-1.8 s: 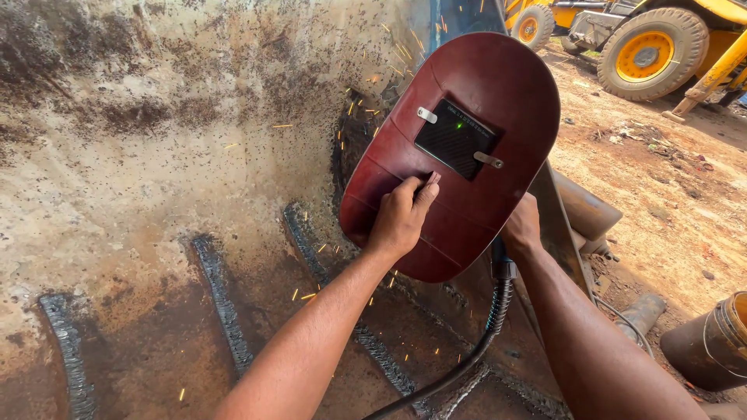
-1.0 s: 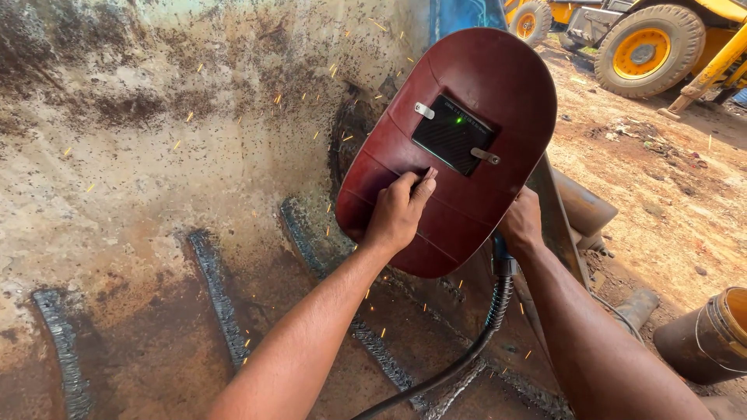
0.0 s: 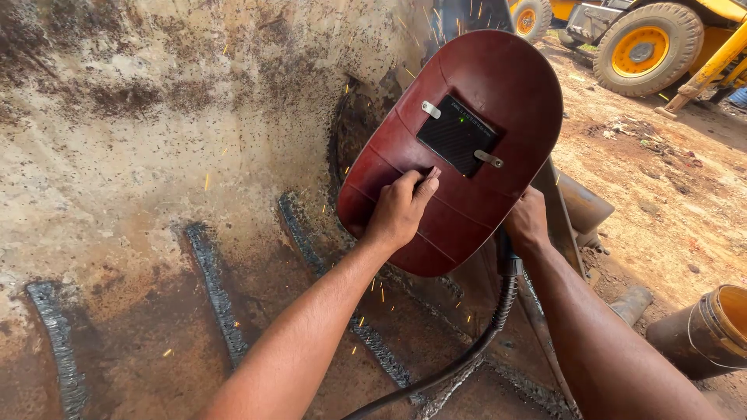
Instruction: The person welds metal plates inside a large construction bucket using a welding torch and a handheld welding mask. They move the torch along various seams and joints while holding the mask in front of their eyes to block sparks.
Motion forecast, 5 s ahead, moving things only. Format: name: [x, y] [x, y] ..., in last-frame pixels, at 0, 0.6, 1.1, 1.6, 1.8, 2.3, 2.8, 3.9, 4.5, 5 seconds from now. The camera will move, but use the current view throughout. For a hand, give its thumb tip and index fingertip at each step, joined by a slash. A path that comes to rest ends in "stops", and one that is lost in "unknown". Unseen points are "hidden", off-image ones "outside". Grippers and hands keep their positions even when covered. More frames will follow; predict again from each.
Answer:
dark red handheld welding mask: [451, 153] [453, 153] [456, 151] [456, 150] [458, 151] [456, 150] [456, 151] [454, 151] [463, 158] [466, 161]
blue-handled welding torch with black hose: [504, 245] [507, 246] [508, 246] [512, 246] [512, 247] [515, 246] [516, 248] [519, 251] [520, 255] [521, 256]
left hand: [435, 178]/[433, 182] [437, 177]/[428, 187] [440, 176]/[433, 183] [441, 175]/[435, 180] [441, 177]/[434, 183] [439, 174]/[438, 176] [438, 177]/[437, 178] [438, 176]/[434, 182] [447, 181]/[438, 197] [449, 183]/[438, 197]
right hand: [502, 186]/[492, 192] [505, 183]/[495, 191] [505, 185]/[497, 197] [507, 186]/[500, 191] [507, 186]/[501, 192] [510, 186]/[505, 189] [512, 192]/[509, 189] [516, 192]/[511, 194] [514, 195]/[507, 203] [516, 193]/[507, 207]

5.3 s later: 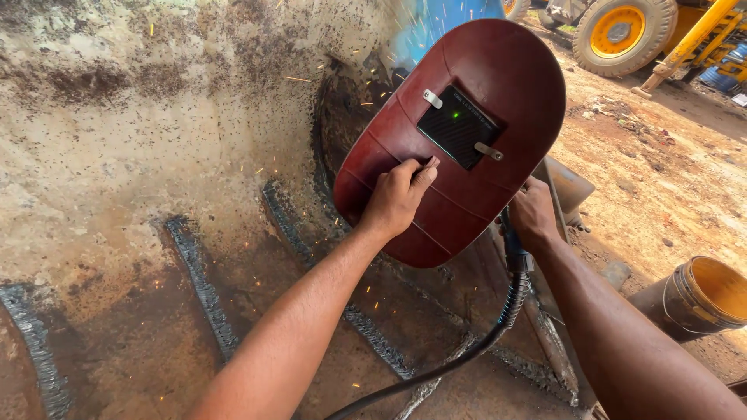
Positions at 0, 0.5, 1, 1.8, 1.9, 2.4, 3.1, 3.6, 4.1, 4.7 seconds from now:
dark red handheld welding mask: [451, 142] [448, 143] [448, 145] [283, 133] [283, 125] [328, 128] [362, 122] [479, 128] [475, 134] [481, 131]
blue-handled welding torch with black hose: [511, 239] [513, 240] [514, 243] [523, 218] [519, 214] [516, 211] [501, 198] [497, 241] [503, 240] [508, 239]
left hand: [435, 165]/[423, 181] [433, 166]/[424, 177] [433, 167]/[421, 184] [286, 140]/[298, 162] [286, 133]/[298, 158] [328, 141]/[335, 162] [363, 142]/[369, 162] [462, 158]/[452, 180] [459, 164]/[446, 187] [464, 159]/[452, 184]
right hand: [503, 175]/[496, 185] [502, 174]/[499, 183] [503, 178]/[500, 186] [522, 163]/[500, 199] [523, 161]/[497, 195] [518, 161]/[496, 195] [505, 146]/[486, 180] [481, 174]/[470, 182] [480, 186]/[477, 193] [488, 183]/[483, 192]

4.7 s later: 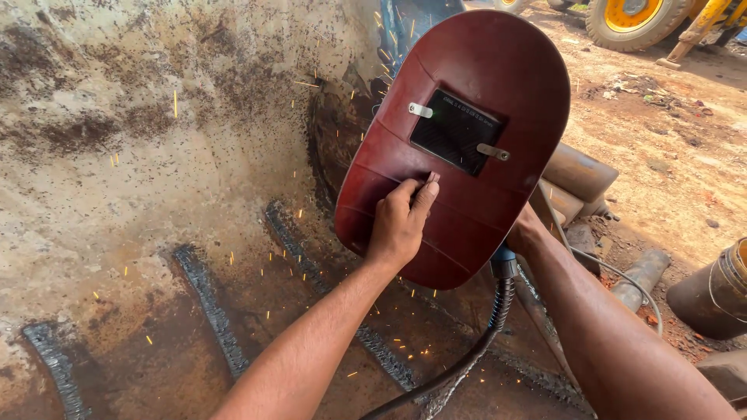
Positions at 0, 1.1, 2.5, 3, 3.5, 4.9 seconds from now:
dark red handheld welding mask: [452, 149] [409, 136] [383, 148] [445, 170] stops
blue-handled welding torch with black hose: [503, 254] [503, 228] [499, 231] [512, 257] stops
left hand: [435, 182]/[429, 206] [400, 161]/[399, 186] [379, 167]/[383, 192] [430, 193]/[429, 210] [425, 191]/[419, 217] [427, 189]/[421, 217]
right hand: [477, 196]/[474, 206] [500, 169]/[488, 204] [491, 172]/[486, 209] [488, 201]/[489, 213] [493, 193]/[491, 207] [495, 194]/[493, 218]

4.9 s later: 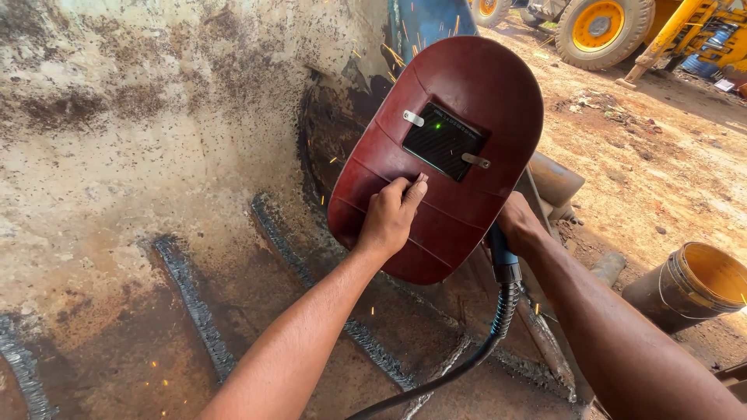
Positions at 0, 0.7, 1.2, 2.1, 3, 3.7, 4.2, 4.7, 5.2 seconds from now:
dark red handheld welding mask: [437, 160] [437, 160] [437, 159] [439, 163] [443, 169] [448, 169] [438, 166] [376, 156] [360, 167]
blue-handled welding torch with black hose: [500, 245] [502, 246] [504, 247] [508, 248] [510, 250] [515, 251] [516, 247] [525, 241] [538, 246]
left hand: [424, 180]/[416, 207] [426, 181]/[417, 208] [425, 181]/[417, 206] [426, 185]/[419, 209] [429, 188]/[423, 210] [435, 189]/[426, 211] [427, 185]/[418, 206] [375, 168]/[370, 190] [367, 171]/[371, 191]
right hand: [483, 188]/[480, 212] [487, 189]/[482, 211] [487, 189]/[484, 214] [493, 193]/[486, 215] [495, 192]/[489, 217] [500, 190]/[495, 216] [501, 190]/[496, 219] [522, 182]/[509, 220] [536, 181]/[523, 223]

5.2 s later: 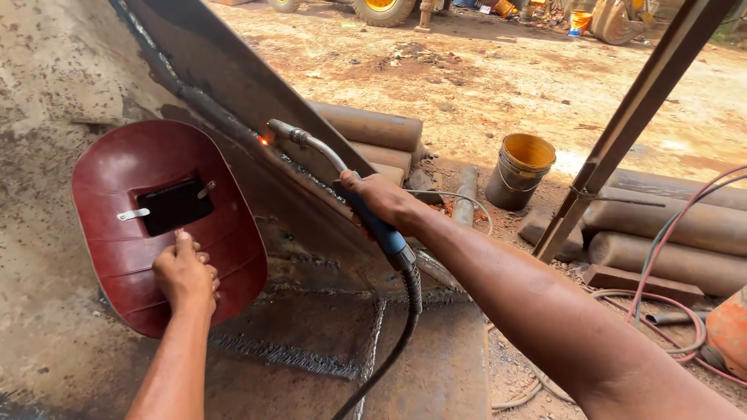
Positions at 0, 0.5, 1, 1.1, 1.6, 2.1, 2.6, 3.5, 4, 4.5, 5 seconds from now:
dark red handheld welding mask: [170, 228] [130, 242] [135, 231] [141, 230] [147, 219] [218, 191] [261, 192] stops
blue-handled welding torch with black hose: [376, 222] [370, 220] [365, 225] [366, 225] [359, 228] [355, 233] [362, 241] [366, 239] stops
left hand: [180, 228]/[198, 245] [135, 247]/[161, 263] [139, 238]/[166, 255] [144, 236]/[170, 255] [152, 230]/[176, 248] [220, 212]/[224, 234] [257, 214]/[260, 235] stops
right hand: [346, 168]/[356, 208] [337, 168]/[345, 205] [339, 179]/[342, 212] [341, 184]/[344, 211] [334, 195]/[332, 195] [326, 196]/[328, 201] [328, 198]/[331, 215] [333, 190]/[328, 194] [332, 189]/[329, 192] [335, 192]/[333, 195] [339, 195]/[336, 197]

